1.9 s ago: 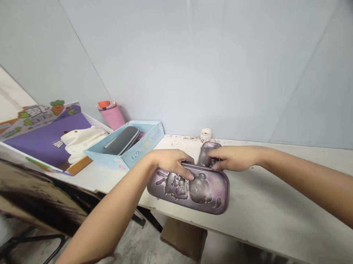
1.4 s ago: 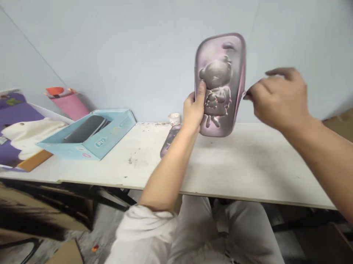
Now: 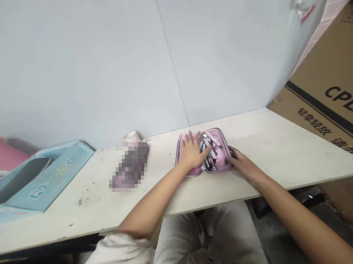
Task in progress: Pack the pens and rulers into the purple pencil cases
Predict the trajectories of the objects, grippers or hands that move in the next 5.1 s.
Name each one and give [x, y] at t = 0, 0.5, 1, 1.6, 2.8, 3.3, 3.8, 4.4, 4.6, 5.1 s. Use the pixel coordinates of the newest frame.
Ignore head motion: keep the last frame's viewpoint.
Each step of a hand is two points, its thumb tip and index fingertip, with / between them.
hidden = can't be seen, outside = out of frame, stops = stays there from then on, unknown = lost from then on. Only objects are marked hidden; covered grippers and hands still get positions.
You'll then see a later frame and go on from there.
purple embossed pencil case: [204, 153] [214, 117] [176, 149] [199, 131] [174, 130] [229, 180] [224, 149] [198, 140] stops
bunch of pens and rulers: [210, 150] [209, 122] [172, 158] [170, 159] [152, 164] [152, 164] [152, 164] [153, 161] [151, 163] [157, 161]
short pink and white tube: hidden hidden hidden [161, 143] [161, 143] [161, 143] [161, 143] [161, 143] [156, 135] [158, 137]
left hand: [208, 147]/[198, 132] [210, 107]/[211, 98] [172, 141]/[175, 137] [181, 147]/[182, 142] [157, 129]/[169, 128] [223, 169]/[228, 168] [209, 138]/[208, 136] [167, 140]/[164, 143] [161, 134]/[165, 139] [150, 127]/[156, 134]
right hand: [226, 158]/[222, 146] [220, 128]/[214, 107] [171, 154]/[170, 140] [212, 131]/[211, 118] [187, 159]/[191, 166] [243, 131]/[249, 142] [227, 143]/[231, 135] [163, 151]/[169, 147] [161, 148]/[167, 148] [172, 163]/[176, 163]

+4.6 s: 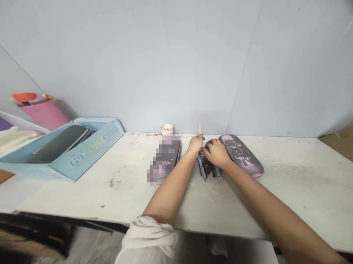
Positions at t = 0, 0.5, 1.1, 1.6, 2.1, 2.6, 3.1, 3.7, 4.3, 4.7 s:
bunch of pens and rulers: [207, 164] [223, 166] [214, 158] [215, 159] [218, 160] stops
slim pale lilac pen: hidden hidden hidden hidden [331, 158] outside outside outside [260, 148] [231, 149]
short pink and white tube: [200, 133] [211, 137] hidden hidden hidden [208, 149] stops
left hand: [203, 133]/[206, 140] [202, 124]/[208, 133] [211, 151]/[216, 146] [221, 150]/[223, 147] [313, 158]/[304, 156] outside outside outside [243, 149]/[236, 151] [208, 144]/[207, 144]
right hand: [202, 148]/[205, 149] [221, 168]/[220, 169] [218, 166]/[221, 163] [230, 156]/[232, 156] outside outside outside outside [275, 150]/[268, 147] [242, 150]/[235, 145]

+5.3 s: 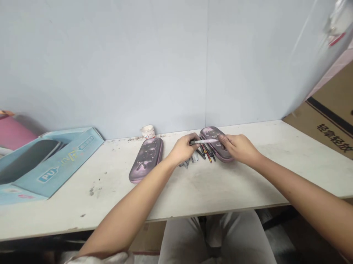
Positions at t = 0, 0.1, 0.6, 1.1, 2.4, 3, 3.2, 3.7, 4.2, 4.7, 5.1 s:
purple embossed pencil case: [147, 159] [147, 159] [147, 159] [147, 159] [201, 166] [230, 101] [242, 126] [270, 138] [276, 152] [271, 148] [295, 106]
bunch of pens and rulers: [197, 154] [197, 154] [197, 154] [196, 154] hidden hidden [182, 148] stops
bunch of pens and rulers: hidden hidden hidden hidden hidden hidden hidden hidden [277, 158] [277, 147] [290, 108]
slim pale lilac pen: [205, 142] [210, 138] [215, 142] [205, 145] hidden hidden hidden hidden hidden hidden hidden
left hand: [200, 146]/[201, 145] [201, 146]/[203, 146] [202, 146]/[206, 144] [192, 147]/[200, 140] [213, 158]/[215, 154] [225, 87]/[227, 98] [221, 116]/[232, 117] [278, 123]/[258, 129] unknown
right hand: [219, 137]/[223, 148] [223, 138]/[220, 141] [225, 142]/[223, 140] [210, 139]/[215, 144] [227, 148]/[225, 153] [261, 136]/[258, 141] [252, 156]/[247, 159] [282, 135]/[275, 128] [307, 148]/[297, 145] [306, 151]/[301, 143] [305, 107]/[302, 94]

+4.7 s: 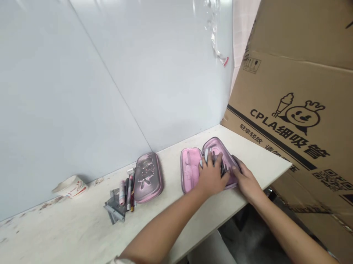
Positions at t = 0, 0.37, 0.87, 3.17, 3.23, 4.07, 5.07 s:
purple embossed pencil case: [211, 166] [203, 134] [189, 162] [150, 155] [154, 156] [227, 157] [216, 155]
bunch of pens and rulers: [216, 163] [205, 132] [180, 175] [155, 199] [155, 199] [155, 199] [162, 182]
short pink and white tube: hidden hidden hidden hidden hidden [172, 175] [166, 169]
left hand: [230, 172]/[221, 152] [209, 130]/[199, 115] [184, 163]/[180, 152] [131, 157]/[140, 155] [138, 153]/[142, 153] [213, 153]/[210, 153] [167, 168]/[169, 168]
right hand: [233, 164]/[232, 154] [210, 133]/[208, 119] [186, 158]/[185, 147] [175, 184]/[177, 187] [185, 179]/[185, 181] [237, 149]/[233, 140] [187, 171]/[192, 173]

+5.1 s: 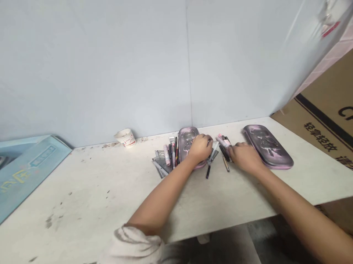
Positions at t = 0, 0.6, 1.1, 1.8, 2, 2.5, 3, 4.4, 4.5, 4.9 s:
bunch of pens and rulers: [219, 152] [243, 150] [226, 149] stops
slim pale lilac pen: hidden hidden hidden [241, 129] [246, 129] [243, 129] [240, 131] [247, 131] [254, 128] [257, 129]
short pink and white tube: [210, 142] [220, 132] [209, 148] hidden hidden hidden hidden [209, 148] stops
left hand: [211, 141]/[211, 142] [210, 116]/[217, 122] [217, 134]/[220, 130] [230, 135]/[232, 134] [237, 137]/[235, 135] [232, 133]/[233, 135] [230, 134]/[230, 137] [229, 134]/[227, 138] [227, 132]/[225, 137] [218, 128]/[220, 127]
right hand: [231, 150]/[233, 154] [231, 169]/[230, 169] [230, 148]/[231, 147] [240, 136]/[238, 136] [242, 133]/[243, 133] [247, 132]/[247, 135] [249, 132]/[249, 135] [249, 132]/[247, 134] [252, 132]/[250, 129] [253, 133]/[250, 129]

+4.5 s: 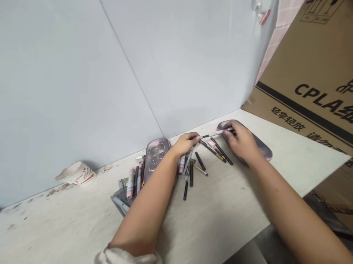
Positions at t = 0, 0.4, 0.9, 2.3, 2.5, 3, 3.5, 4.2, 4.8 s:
purple embossed pencil case: [157, 158] [157, 158] [157, 158] [160, 168] [160, 171] [185, 164] [180, 174] [144, 165] [107, 187]
purple embossed pencil case: [247, 140] [247, 140] [247, 140] [230, 143] [216, 144] [224, 143] stops
bunch of pens and rulers: [202, 159] [202, 159] [202, 159] [202, 159] [202, 159] [207, 161] [205, 163] [206, 180] [203, 180]
slim pale lilac pen: [216, 133] [221, 134] [212, 135] [211, 168] [211, 168] hidden hidden hidden hidden
left hand: [201, 138]/[201, 143] [192, 136]/[193, 133] [203, 139]/[203, 145] [166, 161]/[164, 154] [171, 168]/[168, 157] [195, 160]/[193, 151] [187, 169]/[183, 157] [151, 174]/[127, 158] [121, 199]/[113, 180]
right hand: [224, 133]/[221, 130] [227, 134]/[222, 130] [220, 135]/[215, 135] [227, 139]/[228, 140] [215, 143]/[213, 141] [201, 199]/[198, 191] [216, 174]/[215, 168] [178, 190]/[180, 167] [176, 173]/[174, 165]

